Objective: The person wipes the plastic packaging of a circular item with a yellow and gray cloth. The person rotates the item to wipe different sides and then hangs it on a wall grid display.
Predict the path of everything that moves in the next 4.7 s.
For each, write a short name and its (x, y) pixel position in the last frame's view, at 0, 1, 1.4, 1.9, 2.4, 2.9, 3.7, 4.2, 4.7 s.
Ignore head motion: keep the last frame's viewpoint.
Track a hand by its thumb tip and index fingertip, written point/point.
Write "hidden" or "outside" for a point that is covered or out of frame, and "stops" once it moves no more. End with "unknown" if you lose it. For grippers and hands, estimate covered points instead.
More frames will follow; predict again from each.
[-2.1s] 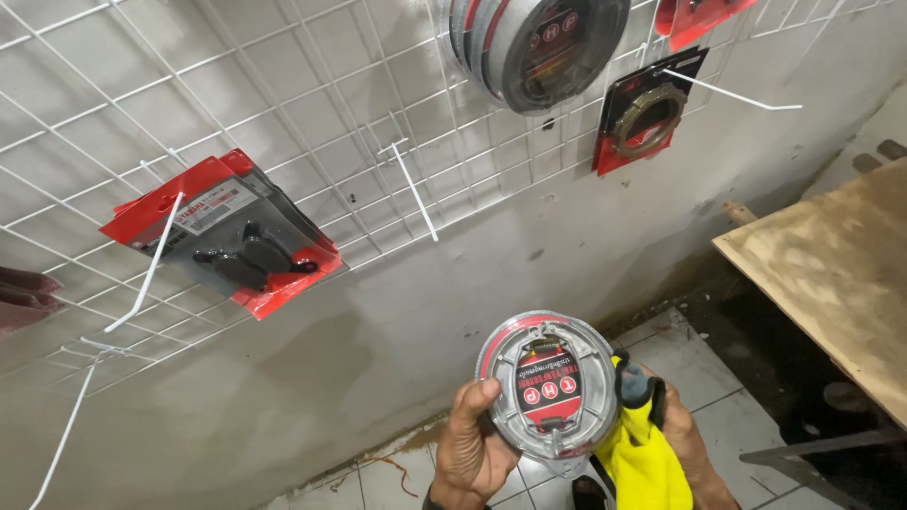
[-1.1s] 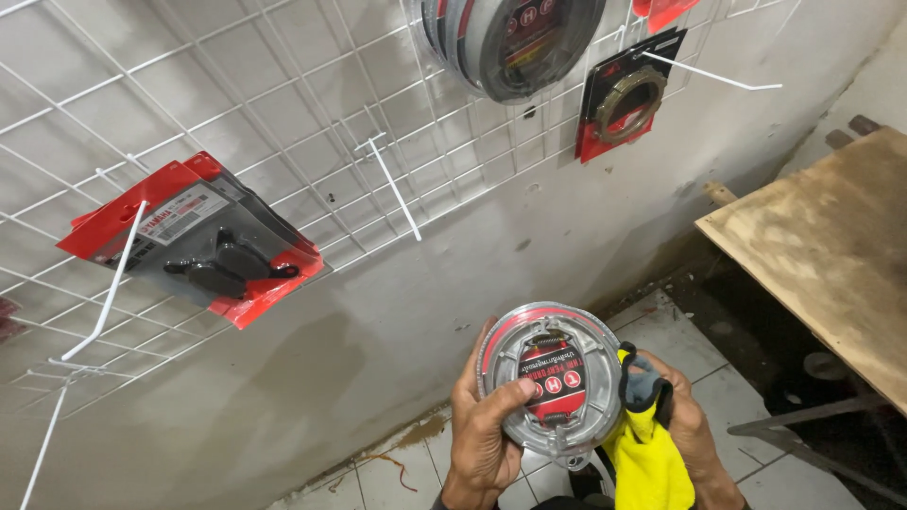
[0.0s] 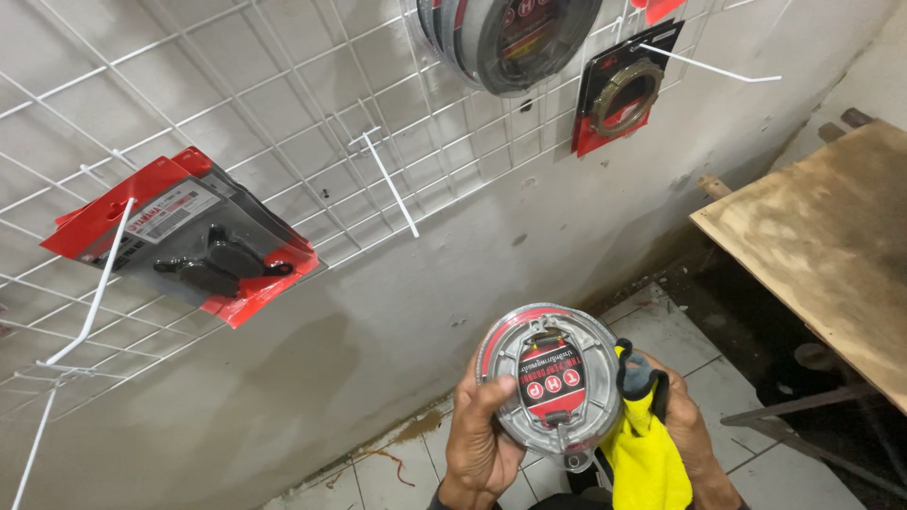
round brake shoe pack in clear plastic: (548, 378) (537, 348) (542, 379) (531, 370) (549, 366) (552, 366) (564, 379) (567, 378) (563, 372)
yellow and gray cloth: (642, 433) (577, 359) (599, 345) (583, 357) (698, 362) (644, 379) (623, 374) stops
left hand: (513, 386)/(517, 324) (540, 401)/(546, 369) (560, 423)/(559, 366) (549, 418)/(542, 372) (506, 382)/(528, 332) (520, 387)/(531, 339) (578, 429)/(573, 367) (587, 426)/(577, 398) (573, 418)/(566, 371)
right hand: (633, 379)/(598, 374) (552, 434)/(552, 383) (577, 365)/(583, 349) (553, 398)/(550, 375) (735, 363)/(773, 326) (651, 384)/(652, 339) (596, 379)/(591, 354) (601, 377)/(595, 350) (586, 401)/(582, 372)

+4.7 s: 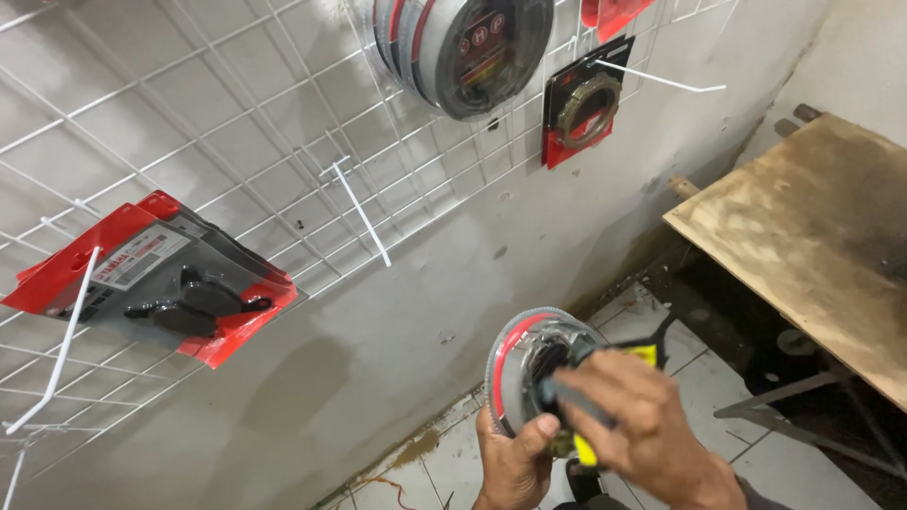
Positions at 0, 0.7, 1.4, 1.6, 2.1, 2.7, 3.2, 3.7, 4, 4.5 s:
round brake shoe pack in clear plastic: (539, 378) (535, 374) (525, 385) (524, 402) (501, 393) (534, 418) (462, 378) (519, 379) (499, 386) (489, 385)
yellow and gray cloth: (595, 380) (582, 381) (612, 333) (511, 333) (562, 394) (511, 387) (534, 466) (618, 412) (627, 355) (519, 382)
left hand: (551, 423)/(543, 378) (539, 421)/(537, 375) (530, 426)/(527, 364) (529, 434)/(530, 403) (509, 441)/(503, 392) (557, 467)/(544, 426) (478, 430)/(448, 387) (437, 428)/(449, 450) (477, 424)/(478, 364) (506, 430)/(507, 395)
right hand: (562, 405)/(556, 377) (540, 430)/(531, 402) (605, 333)/(602, 301) (500, 427)/(494, 407) (559, 380)/(559, 367) (497, 475)/(499, 445) (541, 444)/(515, 420) (598, 362)/(588, 363) (624, 319)/(611, 319) (525, 427)/(508, 378)

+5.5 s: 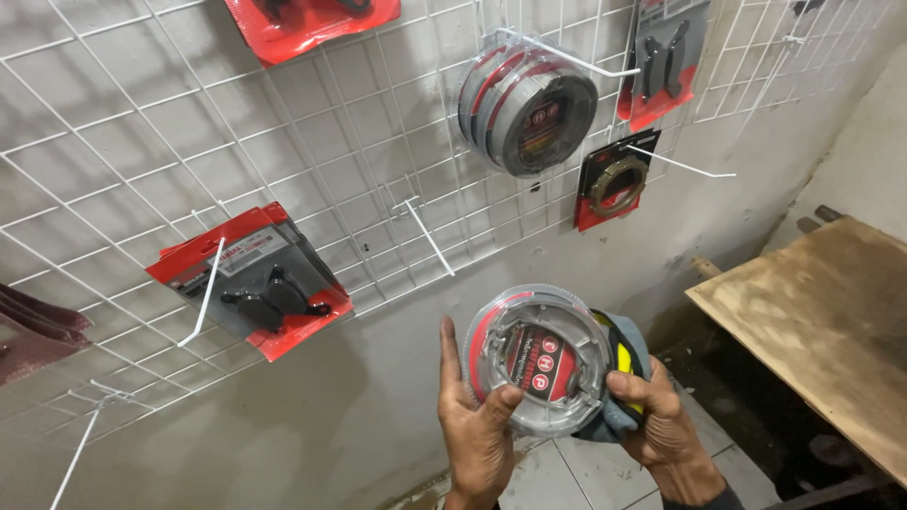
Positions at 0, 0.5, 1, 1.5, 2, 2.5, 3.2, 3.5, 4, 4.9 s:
round brake shoe pack in clear plastic: (540, 360) (518, 374) (554, 403) (539, 428) (544, 434) (545, 421) (530, 430) (545, 403) (531, 414) (522, 419)
yellow and gray cloth: (621, 374) (579, 420) (522, 422) (563, 390) (560, 400) (553, 425) (562, 378) (525, 443) (536, 416) (550, 380)
left hand: (524, 392)/(452, 323) (509, 393)/(478, 336) (487, 405)/(534, 396) (490, 411)/(514, 356) (498, 408)/(536, 360) (501, 402)/(548, 369) (485, 401)/(529, 366) (492, 393)/(533, 362) (482, 395)/(521, 362) (470, 395)/(507, 361)
right hand: (611, 384)/(593, 350) (544, 444)/(569, 398) (532, 411)/(518, 368) (560, 394)/(546, 359) (574, 431)/(556, 387) (565, 450)/(539, 431) (581, 410)/(544, 371) (529, 460)/(506, 444) (558, 443)/(526, 417) (560, 397)/(536, 365)

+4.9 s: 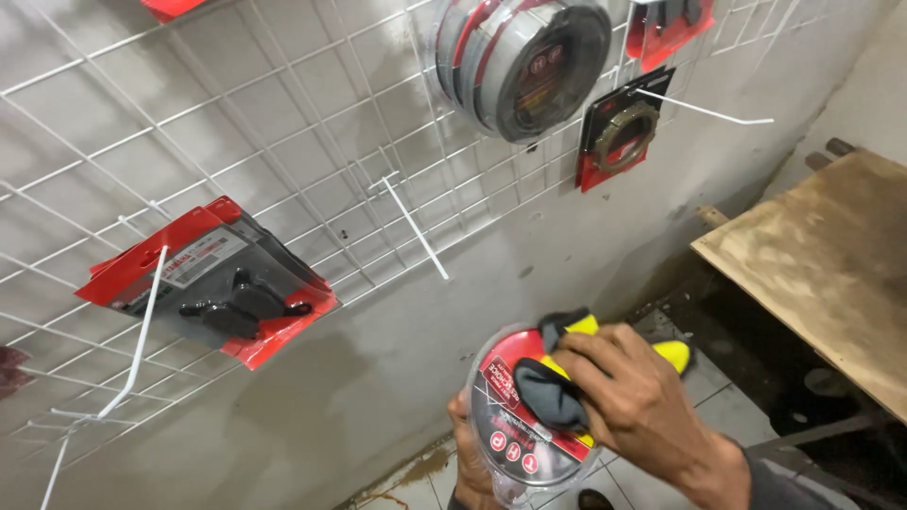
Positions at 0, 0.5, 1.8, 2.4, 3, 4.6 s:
round brake shoe pack in clear plastic: (534, 407) (532, 404) (539, 398) (555, 413) (570, 418) hidden
yellow and gray cloth: (570, 373) (574, 391) (560, 432) (582, 405) (562, 411) (576, 425)
left hand: (477, 384)/(515, 342) (475, 391)/(510, 347) (474, 398)/(505, 350) (483, 400)/(523, 363) (480, 399)/(518, 384) unknown
right hand: (580, 390)/(553, 357) (581, 406)/(566, 374) (573, 462)/(549, 426) (602, 429)/(572, 396) (577, 418)/(544, 402) (591, 446)/(558, 415)

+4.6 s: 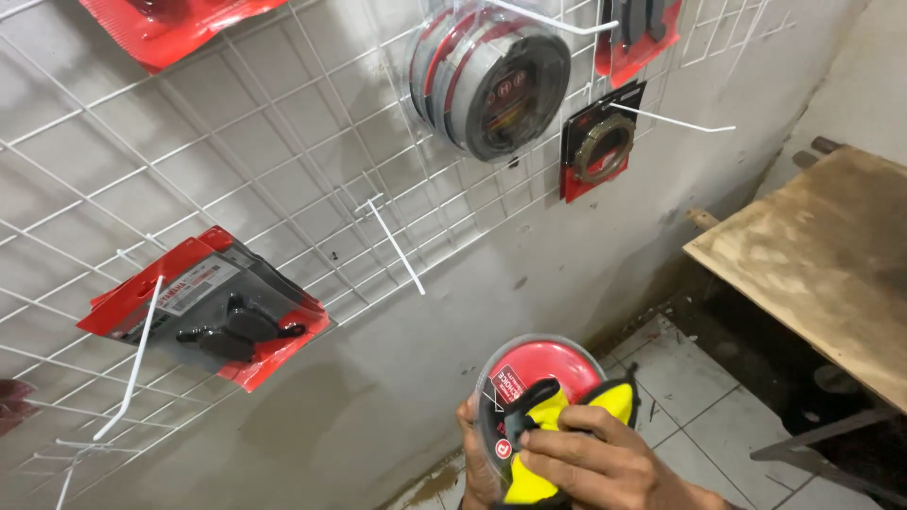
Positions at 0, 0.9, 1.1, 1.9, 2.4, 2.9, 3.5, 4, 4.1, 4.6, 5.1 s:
round brake shoe pack in clear plastic: hidden hidden (540, 420) (545, 403) (517, 444) (490, 398) (504, 390) (537, 454) (538, 446) (507, 422) (520, 393)
yellow and gray cloth: (557, 429) (521, 402) (566, 363) (519, 422) (555, 415) (563, 455) (564, 434) (562, 439) (569, 439) (596, 443) (583, 452)
right hand: (574, 448)/(539, 420) (541, 397)/(519, 376) (580, 363)/(580, 345) (524, 478)/(500, 468) (557, 393)/(527, 376) (554, 423)/(539, 422) (554, 399)/(546, 385) (595, 434)/(553, 419) (595, 431)/(552, 420) (598, 428)/(587, 406) (585, 422)/(570, 406)

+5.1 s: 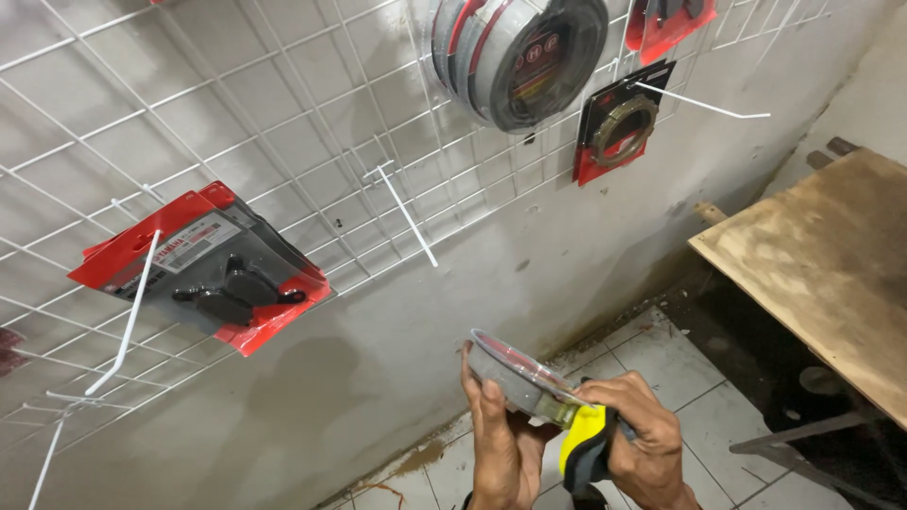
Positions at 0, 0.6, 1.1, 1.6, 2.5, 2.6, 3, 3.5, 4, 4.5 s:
round brake shoe pack in clear plastic: (529, 382) (537, 414) (531, 392) (523, 405) (531, 394) (528, 395) (540, 396) (537, 393) (505, 400) (520, 404)
yellow and gray cloth: (588, 446) (621, 410) (555, 381) (553, 401) (550, 426) (558, 401) (545, 434) (547, 424) (555, 402) (549, 370)
left hand: (486, 387)/(470, 344) (494, 434)/(519, 377) (503, 405)/(521, 378) (492, 415)/(520, 403) (496, 418)/(517, 401) (502, 418)/(527, 400) (484, 417)/(530, 418) (481, 413)/(523, 410) (462, 402)/(509, 367) (466, 402)/(511, 375)
right hand: (592, 417)/(579, 399) (602, 385)/(590, 381) (552, 404)/(559, 369) (552, 426)/(532, 392) (568, 464)/(537, 426) (577, 440)/(544, 393) (534, 471)/(514, 452) (562, 459)/(530, 420) (571, 399)/(575, 353) (560, 422)/(537, 368)

